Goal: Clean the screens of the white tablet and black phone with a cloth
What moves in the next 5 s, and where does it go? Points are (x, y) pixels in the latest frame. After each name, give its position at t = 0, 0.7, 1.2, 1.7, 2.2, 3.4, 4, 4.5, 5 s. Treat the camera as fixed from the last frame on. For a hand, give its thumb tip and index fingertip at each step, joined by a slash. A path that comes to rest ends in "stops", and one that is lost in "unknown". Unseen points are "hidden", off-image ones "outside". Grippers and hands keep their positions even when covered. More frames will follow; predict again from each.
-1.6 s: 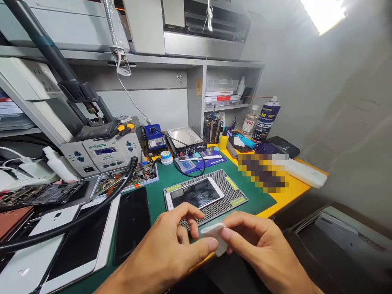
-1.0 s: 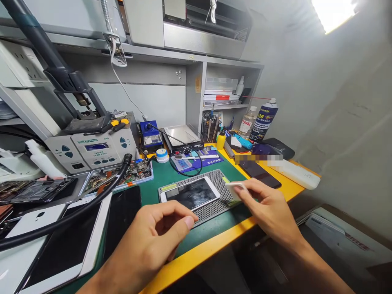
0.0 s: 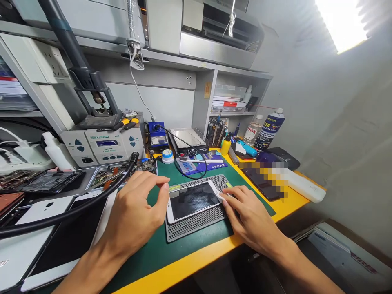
small white cleaning cloth: (219, 196) (211, 181) (205, 181) (185, 187) (172, 190) (170, 222) (191, 217) (216, 207) (225, 202)
left hand: (166, 185)/(169, 187) (160, 182)/(165, 183) (159, 180)/(163, 182) (156, 179)/(161, 180) (147, 175)/(154, 175) (148, 175)/(154, 175) (152, 177)/(157, 177) (171, 192)/(174, 186) (169, 191)/(172, 182)
right hand: (225, 203)/(216, 198) (214, 185)/(210, 187) (209, 186)/(204, 185) (190, 191)/(184, 189) (171, 197)/(173, 203) (178, 233)/(164, 223) (201, 230)/(186, 217) (226, 216)/(213, 206) (234, 212)/(222, 201)

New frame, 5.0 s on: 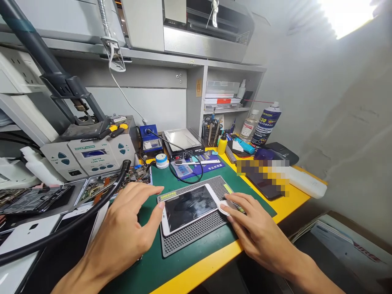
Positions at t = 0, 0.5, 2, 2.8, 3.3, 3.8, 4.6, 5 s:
small white cleaning cloth: (223, 207) (223, 201) (207, 181) stops
left hand: (162, 203)/(165, 192) (155, 200)/(160, 188) (152, 203)/(162, 196) (146, 214)/(164, 203) (159, 235)/(165, 200) unknown
right hand: (233, 218)/(220, 207) (231, 211)/(220, 202) (213, 183)/(209, 188) (214, 185)/(203, 183) stops

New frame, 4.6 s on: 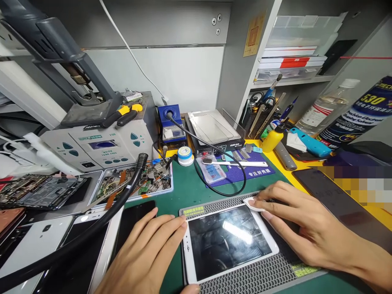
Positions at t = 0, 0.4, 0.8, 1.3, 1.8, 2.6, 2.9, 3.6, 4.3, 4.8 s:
small white cleaning cloth: (252, 204) (253, 205) (249, 206) (241, 211) (204, 224) (180, 244) (182, 254) (196, 279) (242, 268) (281, 261)
left hand: (188, 271)/(190, 228) (184, 270)/(189, 230) (186, 268)/(189, 227) (189, 280)/(190, 232) (187, 288)/(185, 219) (185, 293)/(184, 218) (166, 292)/(184, 223) outside/(188, 226) (166, 284)/(186, 227) (182, 271)/(185, 226)
right hand: (269, 217)/(247, 208) (269, 217)/(251, 211) (266, 218)/(249, 212) (254, 223)/(243, 220) (216, 233)/(219, 240) (190, 254)/(188, 251) (193, 278)/(183, 264) outside outside/(244, 293) (304, 291)/(277, 268)

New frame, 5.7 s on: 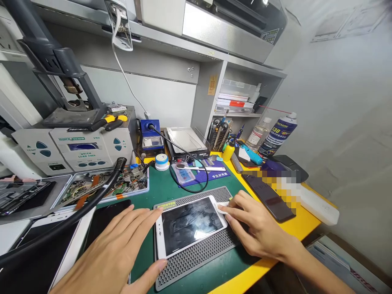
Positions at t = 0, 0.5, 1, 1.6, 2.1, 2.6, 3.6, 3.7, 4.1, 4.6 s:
small white cleaning cloth: (222, 207) (213, 196) (198, 199) (162, 210) (156, 226) (158, 254) (177, 250) (180, 248) (200, 243) (203, 246)
left hand: (155, 255)/(160, 212) (157, 254)/(161, 213) (157, 256)/(160, 210) (157, 258)/(159, 208) (147, 259)/(157, 207) (130, 248)/(161, 212) (138, 240)/(159, 206) (137, 237)/(158, 205) (138, 259)/(149, 212) (129, 281)/(141, 216)
right hand: (231, 218)/(217, 212) (219, 202)/(210, 201) (204, 206)/(204, 210) (166, 221)/(171, 226) (161, 230)/(162, 235) (170, 275)/(163, 269) (189, 278)/(187, 261) (191, 275)/(190, 261) (208, 264)/(198, 253) (214, 262)/(196, 254)

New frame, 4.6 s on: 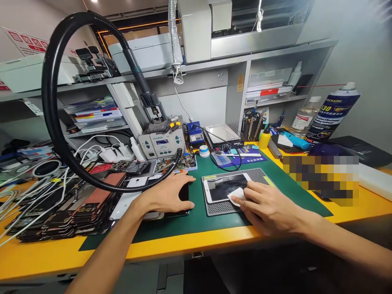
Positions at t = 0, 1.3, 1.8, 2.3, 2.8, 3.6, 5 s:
small white cleaning cloth: (236, 196) (264, 193) (263, 191) (259, 187) (267, 178) (265, 175) (246, 172)
left hand: (193, 205)/(195, 179) (186, 209)/(196, 186) (184, 174)/(186, 168) (176, 176)/(183, 174) (170, 167)/(174, 165) (181, 174)/(182, 173) (185, 175)/(187, 173)
right hand: (244, 205)/(231, 200) (269, 203)/(257, 196) (269, 200)/(257, 193) (265, 196)/(254, 189) (269, 179)/(267, 180) (269, 172)/(268, 185) (249, 174)/(246, 179)

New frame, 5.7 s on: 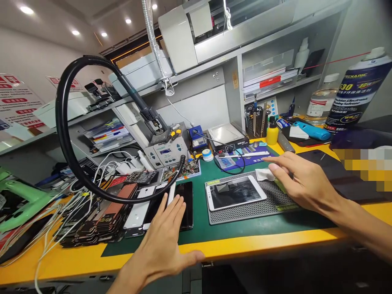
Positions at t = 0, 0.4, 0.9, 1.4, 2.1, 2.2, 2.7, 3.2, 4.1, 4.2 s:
black phone with glossy blue back: (184, 204) (190, 243) (204, 216) (201, 190) (208, 171) (209, 166) (196, 169) (190, 173) (184, 177) (184, 177)
left hand: (198, 257)/(188, 204) (176, 268)/(196, 243) (199, 197)/(187, 203) (204, 170)/(213, 174) (195, 163)/(209, 171) (199, 169)/(208, 174) (181, 161)/(187, 164) (193, 169)/(184, 155) (194, 173)/(182, 159) (194, 173)/(184, 161)
right hand: (272, 166)/(265, 164) (274, 167)/(266, 164) (210, 215)/(223, 216) (208, 185)/(221, 194) (210, 171)/(211, 180) (211, 167)/(211, 177) (216, 165)/(216, 170) (214, 169)/(219, 175) (222, 167)/(214, 164) (223, 167)/(215, 165)

